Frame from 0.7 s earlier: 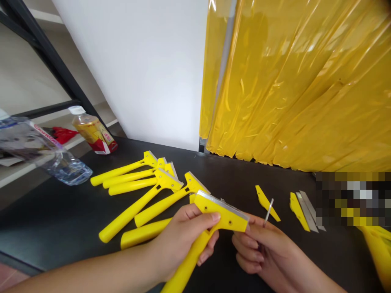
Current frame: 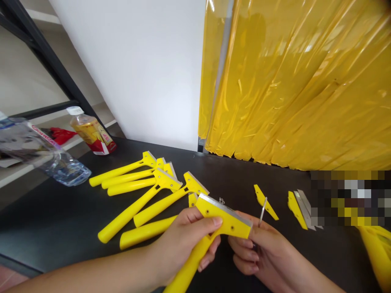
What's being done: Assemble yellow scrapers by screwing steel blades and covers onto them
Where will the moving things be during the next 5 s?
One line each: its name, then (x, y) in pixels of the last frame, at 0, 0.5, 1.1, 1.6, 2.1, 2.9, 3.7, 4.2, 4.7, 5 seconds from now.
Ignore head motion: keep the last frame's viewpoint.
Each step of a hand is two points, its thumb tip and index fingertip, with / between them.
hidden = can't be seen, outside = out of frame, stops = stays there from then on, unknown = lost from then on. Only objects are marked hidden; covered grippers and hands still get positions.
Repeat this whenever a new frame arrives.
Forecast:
yellow scraper with steel blade: (202, 247) (197, 239) (197, 241) (197, 240) (197, 240) (190, 229) stops
small red and purple screwdriver: (261, 221) (278, 222) (271, 227) (270, 227) (263, 225) (258, 191) (252, 198) (251, 198) (258, 200) (261, 200)
left hand: (221, 218)/(218, 242) (218, 209)/(213, 235) (219, 211)/(212, 232) (219, 209)/(213, 230) (219, 209)/(213, 231) (208, 195)/(203, 215) stops
right hand: (236, 223)/(242, 234) (251, 207)/(252, 243) (239, 219)/(252, 247) (237, 216)/(244, 235) (235, 215)/(236, 228) (260, 192)/(258, 190) (253, 191)/(253, 198) (252, 192)/(251, 198) (260, 195)/(259, 199) (265, 198)/(263, 199)

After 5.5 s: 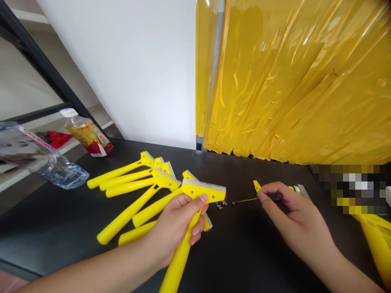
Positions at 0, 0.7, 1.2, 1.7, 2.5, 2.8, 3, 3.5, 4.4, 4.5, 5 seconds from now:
yellow scraper with steel blade: (189, 230) (189, 230) (189, 231) (195, 239) stops
small red and purple screwdriver: (259, 198) (259, 199) (273, 201) (265, 204) (265, 203) (264, 208) (265, 209) (267, 215) (268, 216) (268, 217) (267, 222)
small silver screw: (233, 203) (233, 202) (234, 207) (224, 213) (224, 214) (223, 212) stops
left hand: (207, 195)/(203, 215) (208, 195)/(202, 215) (208, 196)/(204, 215) (216, 208)/(211, 230) (217, 207)/(210, 227) (217, 207)/(210, 222) (216, 206)/(208, 221) (217, 207)/(211, 228) (216, 207)/(210, 225) stops
right hand: (261, 195)/(260, 198) (261, 198)/(260, 200) (278, 198)/(277, 199) (275, 199)/(269, 200) (275, 200)/(270, 199) (272, 204)/(267, 201) (275, 208)/(269, 204) (273, 217)/(271, 212) (273, 221)/(272, 216) (273, 222)/(272, 217) (274, 231)/(269, 221)

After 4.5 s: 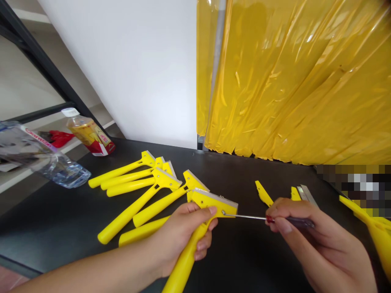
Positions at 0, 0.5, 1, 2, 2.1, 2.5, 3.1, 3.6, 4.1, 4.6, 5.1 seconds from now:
small red and purple screwdriver: (270, 219) (269, 224) (262, 240) (258, 232) (258, 232) (258, 228) (258, 228) (254, 227) (256, 224) (255, 222) (254, 228)
left hand: (217, 208)/(211, 224) (219, 207)/(211, 225) (218, 207)/(210, 225) (219, 210)/(206, 234) (218, 210)/(206, 232) (216, 209)/(206, 229) stops
right hand: (276, 225)/(274, 219) (276, 233)/(271, 224) (273, 249)/(264, 249) (268, 239)/(262, 240) (264, 240)/(262, 232) (264, 235)/(264, 230) (264, 238)/(261, 231) (263, 232)/(259, 226) (265, 232)/(262, 221) (265, 229)/(258, 219) (260, 234)/(257, 224)

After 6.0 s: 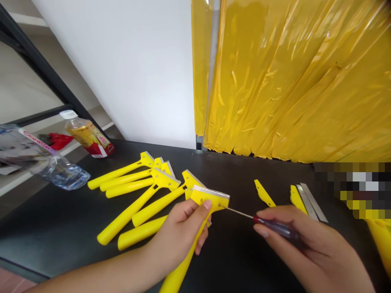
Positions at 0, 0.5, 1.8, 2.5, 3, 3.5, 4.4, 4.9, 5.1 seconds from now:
yellow scraper with steel blade: (195, 233) (193, 230) (212, 264) (211, 259) (210, 255) (210, 249) (211, 248) (191, 219) (191, 222)
small red and purple screwdriver: (257, 219) hidden (251, 218) hidden hidden hidden (253, 216) (266, 193) (262, 199)
small silver screw: (219, 204) (219, 200) (252, 266) (249, 263) (246, 254) (245, 246) (247, 245) (221, 194) (221, 197)
left hand: (211, 200)/(209, 224) (206, 194)/(209, 211) (236, 242)/(238, 269) (236, 242)/(237, 261) (232, 235)/(230, 240) (226, 226)/(228, 218) (229, 226)/(231, 219) (201, 187)/(199, 197) (203, 188)/(198, 200)
right hand: (261, 228)/(261, 221) (289, 236)/(278, 244) (230, 218)/(232, 233) unknown

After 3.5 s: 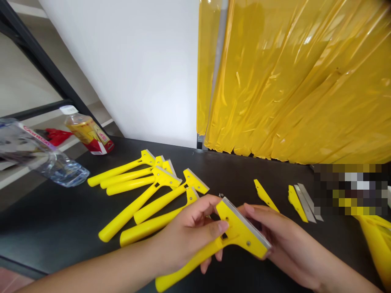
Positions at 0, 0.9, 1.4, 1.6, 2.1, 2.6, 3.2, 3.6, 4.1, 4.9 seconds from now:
yellow scraper with steel blade: (214, 245) (215, 245) (194, 216) (195, 219) stops
small red and purple screwdriver: hidden (256, 214) (267, 191) (264, 198) (252, 206) (253, 205) (257, 207) (260, 204) (258, 206) (257, 204)
small silver screw: (248, 243) (250, 241) (224, 193) (224, 195) stops
left hand: (230, 223)/(230, 215) (233, 223)/(233, 217) (205, 185)/(202, 195) (206, 186)/(201, 197) (207, 187)/(203, 199) stops

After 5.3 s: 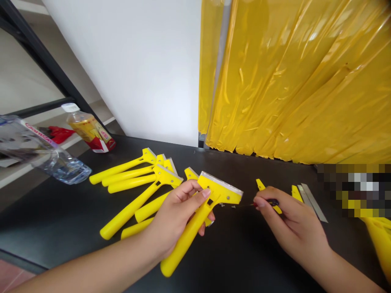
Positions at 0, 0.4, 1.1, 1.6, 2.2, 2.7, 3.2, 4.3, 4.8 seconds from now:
yellow scraper with steel blade: (197, 219) (197, 218) (202, 238) (204, 244) (203, 246) (201, 239) (201, 238) (199, 237) (198, 236)
small red and purple screwdriver: (257, 204) (259, 207) (262, 222) (264, 238) (257, 239) (256, 231) (254, 230) (253, 228) (252, 225)
small silver screw: (229, 198) (229, 197) (236, 224) (237, 232) (236, 232) (233, 220) (232, 219) (229, 215) (228, 213)
small silver screw: (233, 206) (235, 208) (228, 211) (222, 213) (223, 215) (220, 208) (218, 205) (217, 203) (216, 203)
left hand: (210, 188)/(206, 199) (210, 189)/(206, 199) (225, 210)/(218, 216) (229, 218)/(222, 222) (228, 220)/(223, 225) (225, 212)/(220, 218) (224, 211)/(220, 216) (222, 207)/(217, 212) (220, 206)/(217, 212)

